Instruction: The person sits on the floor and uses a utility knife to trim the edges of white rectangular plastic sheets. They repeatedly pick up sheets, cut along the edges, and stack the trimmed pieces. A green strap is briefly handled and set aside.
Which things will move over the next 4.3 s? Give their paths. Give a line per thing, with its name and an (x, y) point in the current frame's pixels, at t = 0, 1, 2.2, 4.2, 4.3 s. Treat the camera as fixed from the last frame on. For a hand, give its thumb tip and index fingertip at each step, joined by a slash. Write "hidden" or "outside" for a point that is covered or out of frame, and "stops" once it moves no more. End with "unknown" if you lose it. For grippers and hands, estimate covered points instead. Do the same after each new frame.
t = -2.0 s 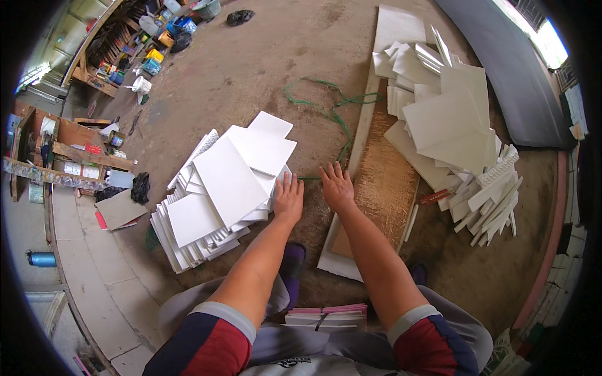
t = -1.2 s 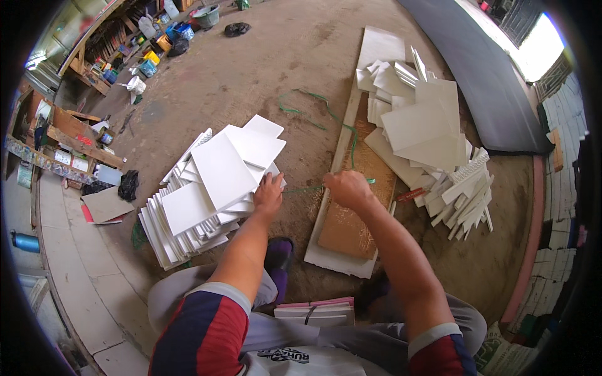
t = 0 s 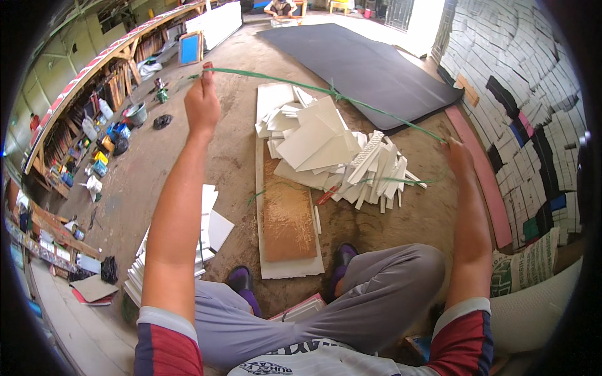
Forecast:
green plastic strap: (334, 93) (381, 143) (299, 242) stops
left hand: (210, 73)/(213, 94) (358, 147)/(342, 158) (230, 244)/(227, 239) (270, 247)/(259, 245) (271, 246)/(259, 246)
right hand: (446, 141)/(450, 141) (380, 144)/(382, 145) (369, 192)/(372, 185) (304, 237)/(312, 235) (304, 239)/(313, 237)

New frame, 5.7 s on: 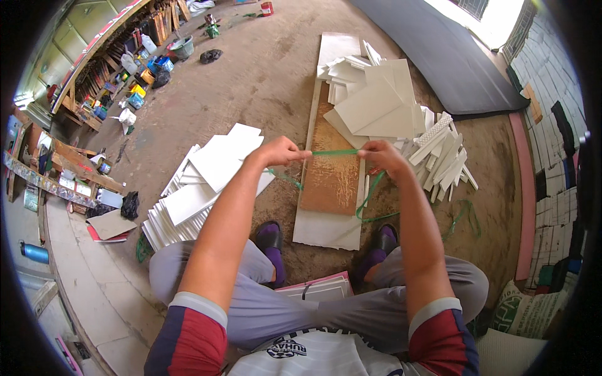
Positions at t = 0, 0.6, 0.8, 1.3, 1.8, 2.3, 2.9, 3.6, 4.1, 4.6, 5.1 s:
green plastic strap: (335, 152) (312, 143) (295, 147) (296, 159) (332, 171) (332, 181) (332, 198) (328, 157) (304, 142) (293, 175) (331, 203)
brown wooden cutting board: (333, 158) (333, 158) (333, 158) (333, 158) (333, 158) (332, 165) (331, 178) (327, 173) stops
left hand: (311, 156)/(297, 165) (187, 131)/(178, 139) (186, 123)/(176, 130) (319, 195)/(330, 168) (311, 184)/(305, 170) (315, 214)/(303, 205) (320, 218)/(310, 201) (277, 142)/(263, 145) (240, 86)/(225, 78) (321, 201)/(327, 182) (301, 206)/(290, 208)
right hand: (359, 154)/(360, 155) (416, 158)/(415, 164) (378, 157)/(379, 163) (327, 185)/(330, 182) (359, 187)/(366, 184) (354, 205)/(362, 208) (349, 219)/(358, 217) (382, 173)/(385, 181) (351, 185)/(355, 190) (326, 194)/(330, 191) (373, 199)/(377, 199)

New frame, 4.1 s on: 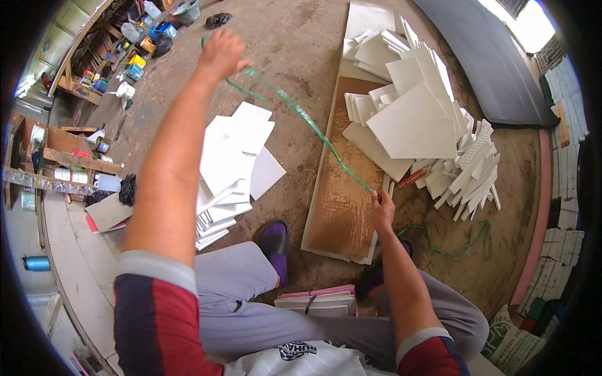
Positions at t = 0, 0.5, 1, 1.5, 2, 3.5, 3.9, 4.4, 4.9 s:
green plastic strap: (329, 146) (311, 172) (350, 208) (285, 203) stops
white rectangular plastic sheet: (222, 164) (222, 164) (222, 164) (213, 158) (208, 139) (347, 207) stops
white rectangular plastic sheet: hidden hidden hidden hidden (234, 139) (234, 139) (234, 139) (234, 139) (220, 127)
left hand: (251, 64)/(232, 53) (339, 206)/(348, 186) (316, 207)/(303, 206) (254, 159)/(231, 155) (222, 165)/(208, 162) (317, 203)/(320, 188) (320, 210)/(325, 195) (264, 159)/(258, 159) (250, 154)/(245, 160)
right hand: (374, 192)/(377, 197) (345, 200)/(350, 196) (395, 209)/(399, 208) (318, 186)/(321, 174) (283, 186)/(288, 169) (361, 207)/(375, 195) (360, 212)/(374, 202) (288, 178)/(289, 163) (259, 150)/(255, 138)

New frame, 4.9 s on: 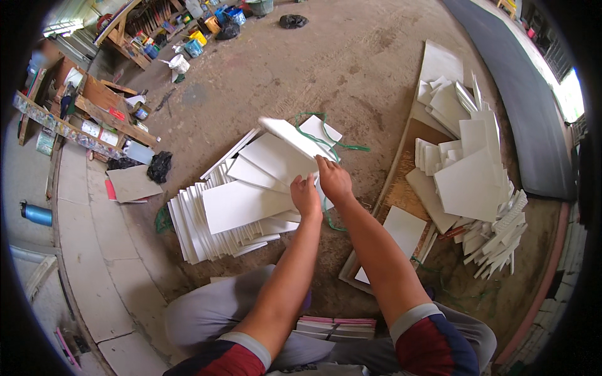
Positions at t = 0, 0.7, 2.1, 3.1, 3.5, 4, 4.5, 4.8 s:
white rectangular plastic sheet: (299, 140) (390, 180) (397, 251) stops
white rectangular plastic sheet: (277, 159) (277, 159) (277, 159) (276, 162) (284, 162) (316, 146) (386, 166) (405, 229)
left hand: (311, 172)/(301, 176) (360, 198)/(360, 187) (374, 248)/(368, 230) (279, 186)/(272, 188) (303, 174)/(300, 176) (315, 180)/(318, 176) (355, 200)/(357, 187) (384, 221)/(378, 204)
right hand: (321, 170)/(319, 157) (409, 181)/(426, 164) (393, 252)/(411, 246) (296, 198)/(297, 179) (310, 194)/(307, 181) (337, 178)/(347, 169) (400, 174)/(416, 165) (416, 222)/(433, 212)

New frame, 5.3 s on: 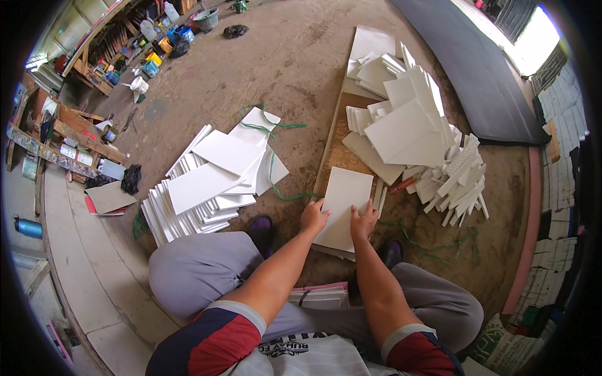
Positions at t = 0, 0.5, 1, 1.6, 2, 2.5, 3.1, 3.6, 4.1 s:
white rectangular plastic sheet: (227, 152) (227, 152) (226, 151) (235, 134) (254, 132) (335, 160) (344, 207) (345, 206) (339, 205)
left hand: (330, 213)/(323, 199) (331, 212)/(324, 199) (237, 168)/(229, 170) (244, 153)/(246, 153) (257, 151)/(258, 151) (318, 169)/(315, 160) (331, 211)/(325, 201) (330, 210)/(323, 201) (324, 199)/(313, 195)
right hand: (353, 207)/(372, 199) (352, 209)/(371, 201) (258, 183)/(252, 167) (263, 170)/(255, 152) (286, 148)/(299, 132) (355, 155)/(370, 142) (359, 206)/(373, 198) (357, 208)/(372, 201) (349, 200)/(364, 189)

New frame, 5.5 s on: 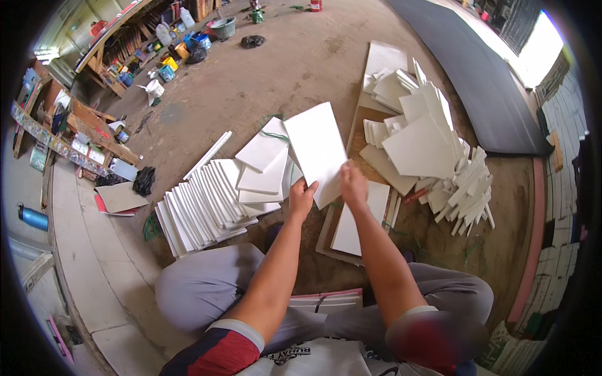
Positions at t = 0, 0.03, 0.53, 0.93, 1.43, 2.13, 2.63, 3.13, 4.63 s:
white rectangular plastic sheet: (318, 152) (322, 154) (373, 195) (365, 211) stops
white rectangular plastic sheet: (263, 145) (263, 145) (263, 145) (263, 145) (263, 145) (263, 145) (260, 133) (262, 137) (357, 161)
left hand: (317, 180)/(316, 175) (321, 182)/(321, 176) (353, 202)/(345, 191) (351, 220)/(343, 211) (349, 222)/(340, 212) (312, 180)/(301, 180) (255, 158)/(235, 148) (249, 154)/(243, 153) (326, 173)/(321, 163)
right hand: (336, 172)/(346, 157) (346, 169)/(357, 156) (382, 198)/(396, 190) (375, 213)/(390, 206) (371, 216)/(386, 209) (333, 195)/(340, 180) (269, 190)/(274, 177) (275, 190)/(278, 180) (369, 164)/(383, 154)

